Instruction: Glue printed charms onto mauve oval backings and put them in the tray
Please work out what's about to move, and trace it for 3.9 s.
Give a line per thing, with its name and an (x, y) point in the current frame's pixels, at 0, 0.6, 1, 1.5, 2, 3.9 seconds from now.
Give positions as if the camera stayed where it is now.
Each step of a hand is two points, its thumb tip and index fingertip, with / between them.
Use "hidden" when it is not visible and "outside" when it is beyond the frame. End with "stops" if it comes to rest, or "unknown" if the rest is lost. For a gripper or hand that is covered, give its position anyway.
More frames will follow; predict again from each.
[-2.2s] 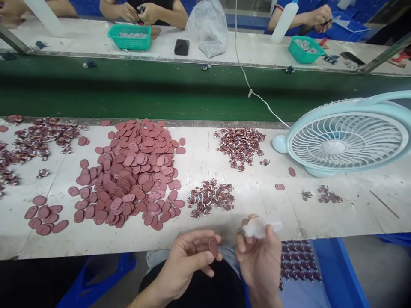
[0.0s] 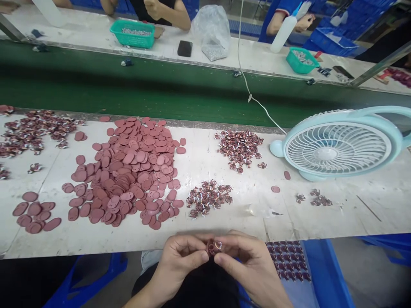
mauve oval backing: (211, 247) (215, 249) (217, 249) (219, 250) (219, 249) (267, 301)
printed charm: (217, 246) (220, 246) (221, 244) (224, 246) (226, 247) (268, 299)
left hand: (210, 253)/(207, 256) (212, 254)/(212, 258) (213, 255)/(214, 259) (215, 257)/(217, 259) (215, 255)/(216, 254) unknown
right hand: (214, 257)/(213, 244) (217, 258)/(218, 245) (220, 257)/(220, 248) (223, 256)/(223, 247) (222, 257)/(225, 248) (266, 298)/(267, 296)

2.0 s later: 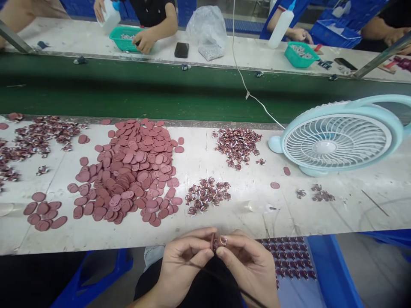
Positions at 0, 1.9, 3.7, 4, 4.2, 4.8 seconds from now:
mauve oval backing: (215, 243) (271, 298) (270, 289) (275, 290) (277, 290) hidden
printed charm: (222, 241) (271, 297) (270, 288) (275, 289) (277, 289) hidden
right hand: (217, 250)/(220, 241) (269, 296)/(270, 294) (264, 284)/(268, 284) (274, 286)/(278, 286) (274, 285)/(278, 285) (285, 265)/(277, 268)

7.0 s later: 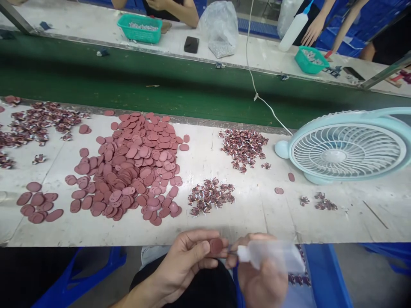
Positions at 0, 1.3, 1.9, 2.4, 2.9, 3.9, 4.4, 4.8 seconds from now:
mauve oval backing: (216, 246) (173, 233) (189, 243) (193, 244) (204, 244) outside (276, 303) hidden
printed charm: hidden (200, 226) (194, 241) (198, 240) (208, 240) outside (276, 301) hidden
left hand: (213, 241)/(219, 235) (171, 233)/(177, 224) (187, 249)/(187, 237) (192, 245)/(191, 253) (194, 248)/(195, 247) unknown

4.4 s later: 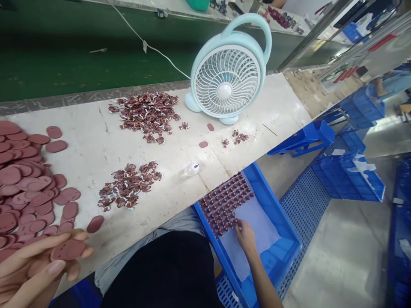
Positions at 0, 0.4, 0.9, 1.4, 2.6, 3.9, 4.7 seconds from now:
clear glue bottle: (190, 170) (190, 170) (190, 170) (175, 226) (178, 221) (179, 172) (179, 172)
mauve oval backing: hidden hidden (110, 257) (109, 253) (113, 250) (43, 275) (60, 267)
printed charm: hidden hidden hidden hidden hidden (117, 198) (137, 216)
right hand: (238, 219)/(238, 218) (238, 212)/(238, 213) (191, 162)/(171, 171) (147, 238)/(152, 218) (157, 234)/(153, 216) (130, 208)/(112, 203) (143, 218)/(134, 220)

